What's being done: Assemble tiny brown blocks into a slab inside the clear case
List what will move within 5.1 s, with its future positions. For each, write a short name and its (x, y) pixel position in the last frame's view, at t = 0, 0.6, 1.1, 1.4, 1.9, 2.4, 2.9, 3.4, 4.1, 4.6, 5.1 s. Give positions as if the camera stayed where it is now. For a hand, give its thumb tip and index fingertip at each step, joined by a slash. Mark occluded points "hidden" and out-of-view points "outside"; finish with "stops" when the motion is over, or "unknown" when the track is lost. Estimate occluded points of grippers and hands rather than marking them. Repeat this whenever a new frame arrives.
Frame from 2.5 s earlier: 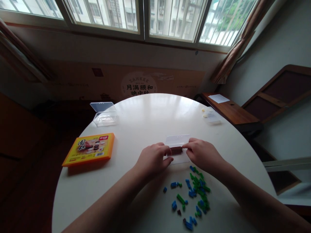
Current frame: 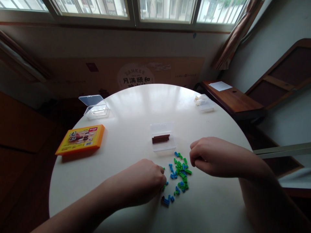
tiny brown block: hidden (164, 153) (165, 157) (167, 147) (169, 137) (169, 139) (170, 139) (170, 139) hidden hidden hidden
left hand: (159, 183)/(154, 192) (164, 156)/(164, 157) (166, 158)/(165, 160) (144, 128)/(144, 133) (143, 127)/(143, 131) (140, 125)/(141, 130) (141, 126)/(143, 130) (138, 131)/(143, 130) (155, 143)/(151, 135) stops
right hand: (199, 162)/(196, 170) (171, 157)/(165, 155) (169, 158)/(165, 158) (173, 139)/(171, 140) (170, 136)/(170, 139) (170, 138)/(170, 140) (178, 135)/(170, 136) (180, 140)/(172, 136) (174, 143)/(170, 138) (174, 142)/(170, 137) (173, 141)/(169, 137)

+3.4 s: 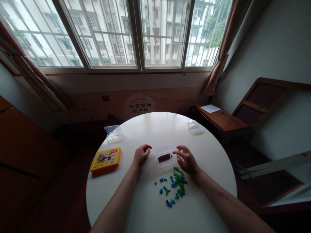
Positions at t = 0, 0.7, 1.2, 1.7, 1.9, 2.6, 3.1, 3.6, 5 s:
left hand: (148, 151)/(152, 150) (161, 160)/(157, 154) (160, 161)/(158, 155) (160, 161)/(158, 155) (160, 161)/(158, 155) (160, 161)/(158, 156) (160, 161)/(158, 156) (158, 158)/(157, 154) (157, 156)/(157, 154)
right hand: (179, 157)/(173, 154) (175, 159)/(172, 156) (175, 158)/(171, 155) (174, 158)/(171, 155) (173, 158)/(171, 155) (174, 158)/(171, 156) (174, 157)/(171, 155) (175, 165)/(172, 162) (168, 199)/(167, 200)

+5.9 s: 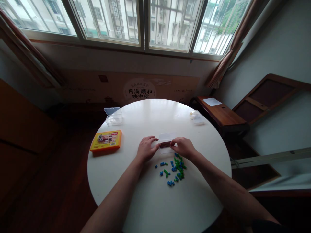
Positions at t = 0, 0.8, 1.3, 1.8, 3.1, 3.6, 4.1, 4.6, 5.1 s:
left hand: (159, 144)/(158, 140) (159, 144)/(158, 141) (159, 145)/(158, 141) (160, 146)/(158, 141) (160, 147)/(159, 141) (161, 147)/(157, 135) (166, 153)/(165, 135) (164, 150)/(166, 146) (164, 150)/(165, 146)
right hand: (173, 146)/(171, 147) (174, 146)/(172, 147) (174, 148)/(172, 149) (177, 147)/(172, 149) (175, 145)/(171, 144) (181, 140)/(178, 134) (180, 139)/(177, 135) (178, 150)/(177, 149) (177, 151)/(175, 150)

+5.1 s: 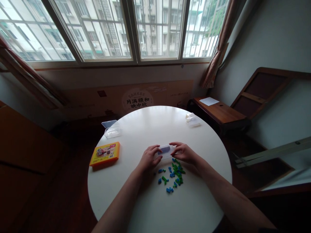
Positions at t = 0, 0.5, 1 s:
left hand: (161, 157)/(162, 153) (161, 156)/(161, 151) (151, 147)/(153, 142)

